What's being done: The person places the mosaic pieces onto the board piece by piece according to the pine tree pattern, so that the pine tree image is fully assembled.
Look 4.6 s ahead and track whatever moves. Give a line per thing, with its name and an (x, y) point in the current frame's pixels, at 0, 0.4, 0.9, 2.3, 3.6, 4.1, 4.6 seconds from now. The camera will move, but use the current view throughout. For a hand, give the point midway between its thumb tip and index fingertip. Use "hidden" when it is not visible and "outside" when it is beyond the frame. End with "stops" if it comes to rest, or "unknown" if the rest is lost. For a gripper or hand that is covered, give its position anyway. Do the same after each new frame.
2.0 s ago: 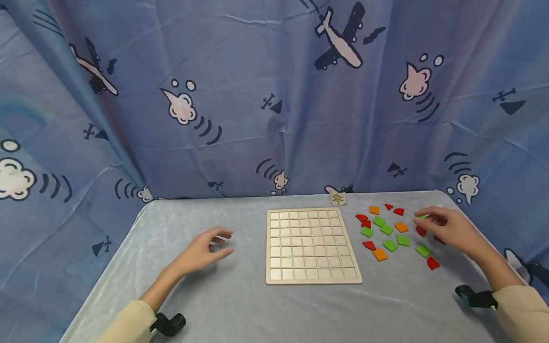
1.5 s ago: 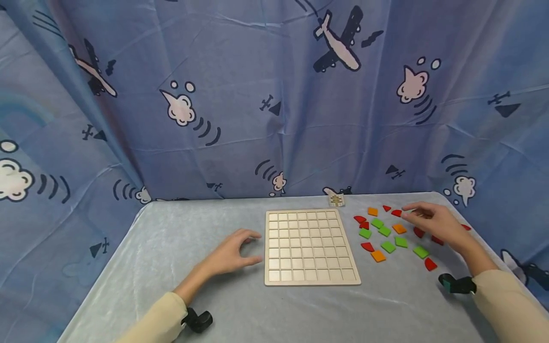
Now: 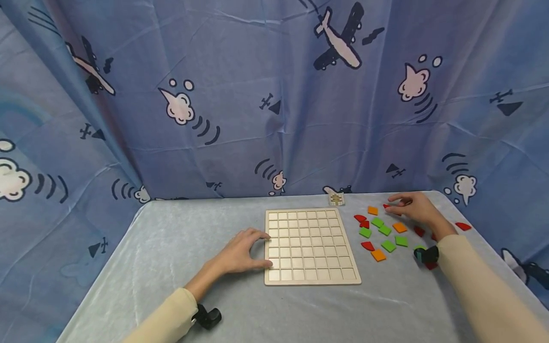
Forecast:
small red triangle tile: (386, 206) (386, 206) (388, 205) (375, 204) (341, 200) (324, 208) (310, 211)
right hand: (394, 206) (393, 206) (394, 208) (381, 207) (348, 201) (332, 204) (320, 208)

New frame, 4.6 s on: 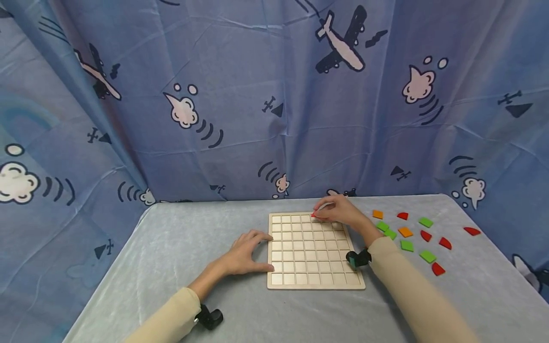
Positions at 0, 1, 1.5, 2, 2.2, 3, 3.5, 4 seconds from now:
right hand: (323, 211) (315, 215) (313, 217) (314, 216) (315, 214) (345, 208) (365, 209) (377, 215)

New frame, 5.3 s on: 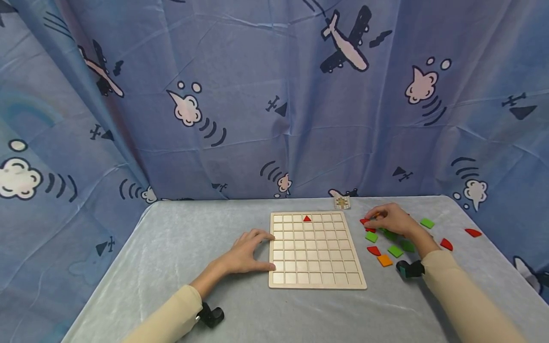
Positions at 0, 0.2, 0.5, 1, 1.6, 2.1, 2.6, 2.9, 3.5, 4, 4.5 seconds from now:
red quarter-circle tile: (365, 221) (365, 220) (365, 221) (366, 221) (362, 216) (355, 215) (349, 220) (347, 220) (335, 222) (323, 222) (312, 223)
right hand: (372, 222) (373, 222) (374, 222) (375, 221) (369, 215) (362, 214) (356, 217) (354, 217) (343, 219) (331, 218) (319, 220)

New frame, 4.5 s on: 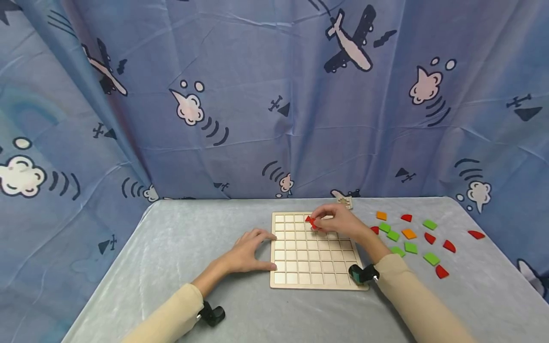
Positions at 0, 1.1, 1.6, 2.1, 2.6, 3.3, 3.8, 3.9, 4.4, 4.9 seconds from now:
red quarter-circle tile: (314, 224) (302, 226) stops
right hand: (321, 220) (310, 222) (310, 222) (310, 223) (309, 223) (310, 223) (318, 218) (323, 217) (353, 218) (374, 229)

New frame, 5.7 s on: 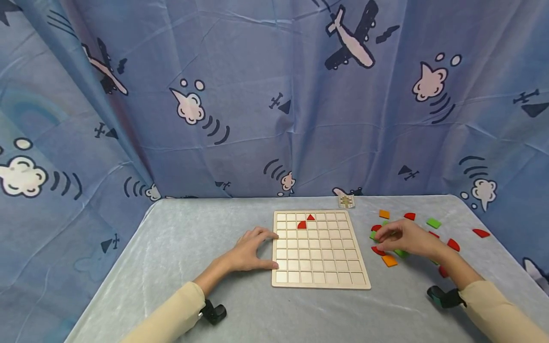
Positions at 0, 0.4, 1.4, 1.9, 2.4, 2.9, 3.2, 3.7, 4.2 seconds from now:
red quarter-circle tile: (378, 251) (378, 250) (376, 243) (368, 235) (358, 230) (350, 228) (346, 224) (335, 226) (332, 225)
right hand: (384, 244) (384, 249) (383, 245) (375, 234) (365, 229) (358, 227) (353, 223) (344, 220) (337, 218)

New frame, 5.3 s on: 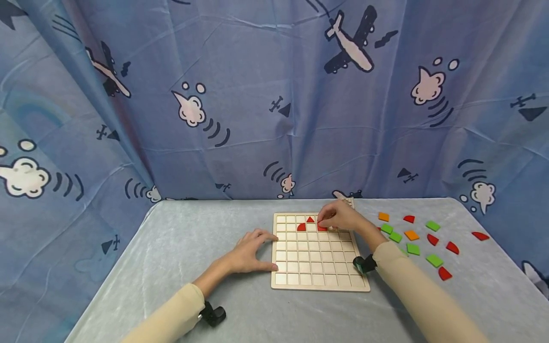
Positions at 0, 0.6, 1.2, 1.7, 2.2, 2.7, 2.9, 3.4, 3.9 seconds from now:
right hand: (327, 223) (332, 222) (358, 219) (378, 229) (385, 236) stops

